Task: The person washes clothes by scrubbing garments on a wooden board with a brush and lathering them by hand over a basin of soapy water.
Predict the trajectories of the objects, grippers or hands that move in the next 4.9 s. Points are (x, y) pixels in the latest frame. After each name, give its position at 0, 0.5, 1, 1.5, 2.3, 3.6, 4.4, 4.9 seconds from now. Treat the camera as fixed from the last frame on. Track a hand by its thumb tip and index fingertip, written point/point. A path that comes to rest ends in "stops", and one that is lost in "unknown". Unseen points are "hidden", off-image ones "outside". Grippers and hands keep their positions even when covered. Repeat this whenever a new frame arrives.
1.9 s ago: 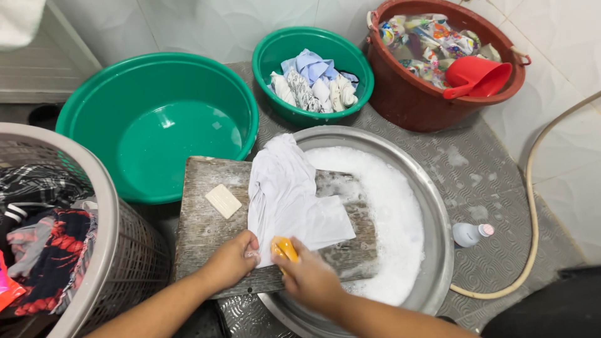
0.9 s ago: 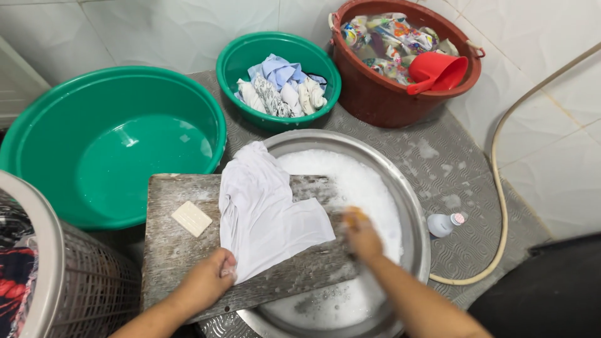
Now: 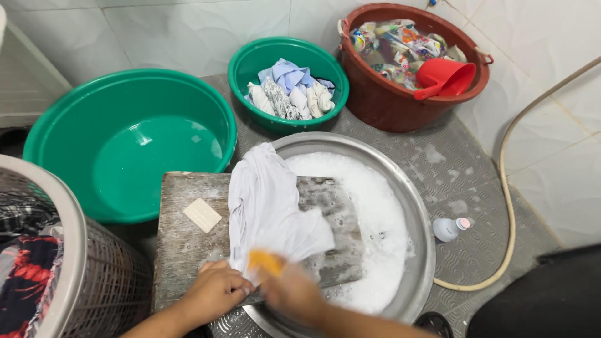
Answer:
white shirt: (269, 212) (266, 213) (266, 214) (265, 210) (261, 222) (325, 133) (329, 139) (280, 219)
orange scrub brush: (268, 263) (286, 250) (347, 231) (314, 229) (317, 280) (361, 201) (490, 113) (387, 244)
left hand: (246, 292)/(251, 290) (243, 291)/(247, 292) (241, 290)/(245, 291) (261, 263)/(251, 261) (250, 252)/(251, 263) (332, 46)/(363, 54) (212, 49)/(238, 66) (230, 252)/(222, 256)
right hand: (285, 257)/(278, 236) (289, 257)/(286, 244) (338, 232)/(343, 228) (301, 239)/(314, 223) (321, 304)/(300, 272) (379, 182)/(349, 182) (518, 105)/(474, 95) (372, 243)/(388, 232)

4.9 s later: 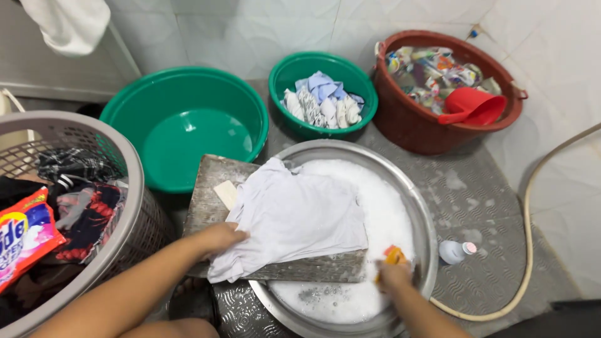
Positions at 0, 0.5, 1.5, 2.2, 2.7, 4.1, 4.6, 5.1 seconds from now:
white shirt: (293, 218) (283, 220) (273, 218) (289, 210) (282, 215) (290, 223) (283, 220) (289, 217)
orange scrub brush: (392, 263) (300, 238) (329, 207) (260, 225) (319, 209) (324, 238) (319, 234) (275, 249)
left hand: (244, 237)/(237, 240) (213, 234)/(210, 228) (211, 231)/(209, 235) (213, 230)/(212, 237) (213, 228)/(213, 235) (259, 238)/(258, 233) (234, 239)/(228, 232) (236, 234)/(228, 222)
right hand: (376, 259)/(394, 253) (303, 239)/(310, 217) (315, 208)/(314, 216) (280, 218)/(277, 215) (317, 219)/(321, 225) (322, 259)/(324, 228) (314, 239)/(313, 242) (278, 269)/(279, 253)

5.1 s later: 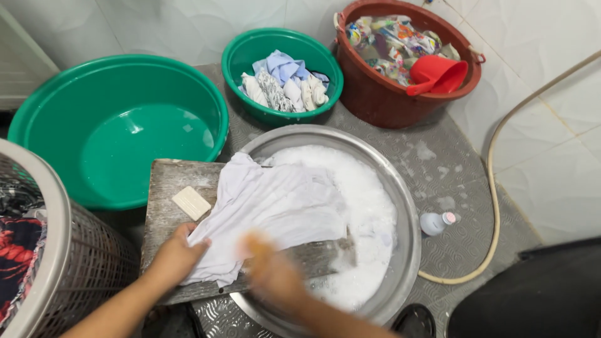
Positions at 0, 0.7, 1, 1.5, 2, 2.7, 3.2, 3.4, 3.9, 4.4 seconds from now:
orange scrub brush: (257, 248) (317, 197) (281, 215) (316, 221) (336, 226) (238, 262) (340, 217) (333, 221) (329, 226) (328, 214)
left hand: (209, 241)/(197, 228) (204, 246)/(202, 235) (205, 247)/(204, 235) (205, 245)/(202, 233) (203, 246)/(199, 230) (207, 243)/(201, 229) (211, 244)/(205, 233) (211, 241)/(208, 234) stops
right hand: (264, 270)/(262, 252) (303, 213)/(300, 203) (290, 229)/(287, 217) (300, 241)/(301, 240) (319, 242)/(319, 226) (264, 258)/(267, 246) (336, 215)/(366, 206) (323, 226)/(350, 215) (323, 238)/(339, 216) (324, 228)/(331, 214)

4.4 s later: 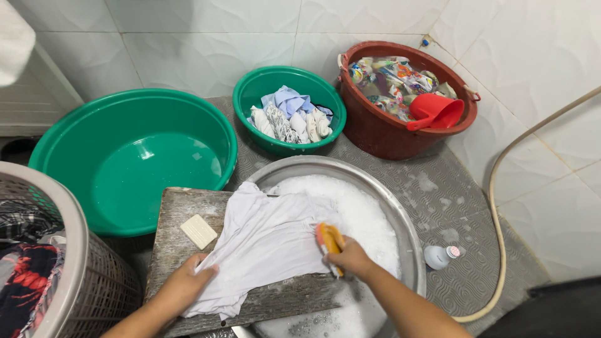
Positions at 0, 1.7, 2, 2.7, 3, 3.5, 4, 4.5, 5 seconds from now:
white shirt: (267, 241) (271, 253) (283, 254) (273, 256) (270, 255) (269, 254) (283, 245) (279, 248) (266, 260)
orange scrub brush: (331, 246) (331, 257) (256, 281) (325, 241) (305, 226) (304, 218) (243, 259) (245, 269) (286, 222)
left hand: (217, 268)/(214, 264) (208, 286)/(208, 272) (212, 285)/(211, 272) (209, 291)/(206, 271) (209, 292)/(206, 275) (208, 291)/(204, 274) (209, 292)/(204, 274) (211, 297)/(200, 269) (199, 279)/(197, 266)
right hand: (327, 260)/(334, 246) (322, 270)/(314, 256) (276, 284)/(270, 272) (311, 246)/(309, 245) (299, 236)/(300, 232) (293, 227)/(290, 230) (252, 275)/(240, 264) (262, 256)/(255, 244) (282, 230)/(281, 225)

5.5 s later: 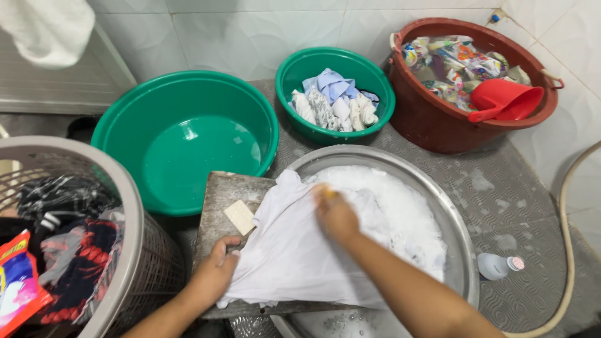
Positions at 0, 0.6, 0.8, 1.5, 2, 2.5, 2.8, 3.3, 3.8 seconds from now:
white shirt: (300, 246) (317, 243) (311, 245) (314, 243) (328, 250) (323, 245) (322, 239) (314, 241) (333, 259)
orange scrub brush: (326, 196) (283, 276) (387, 248) (376, 274) (416, 328) (400, 252) (305, 252) (347, 254) (406, 284)
left hand: (237, 254)/(238, 242) (245, 249)/(243, 251) (254, 260)/(245, 256) (263, 227)/(266, 224) (249, 253)/(255, 223) (281, 275)/(283, 245) (272, 281)/(269, 248) (267, 282)/(266, 249) (282, 277)/(286, 238)
right hand: (318, 207)/(313, 203) (291, 284)/(283, 265) (378, 253)/(375, 256) (372, 278)/(380, 276) outside/(418, 327) (386, 259)/(406, 237) (314, 262)/(304, 240) (344, 269)/(338, 252) (401, 286)/(401, 242)

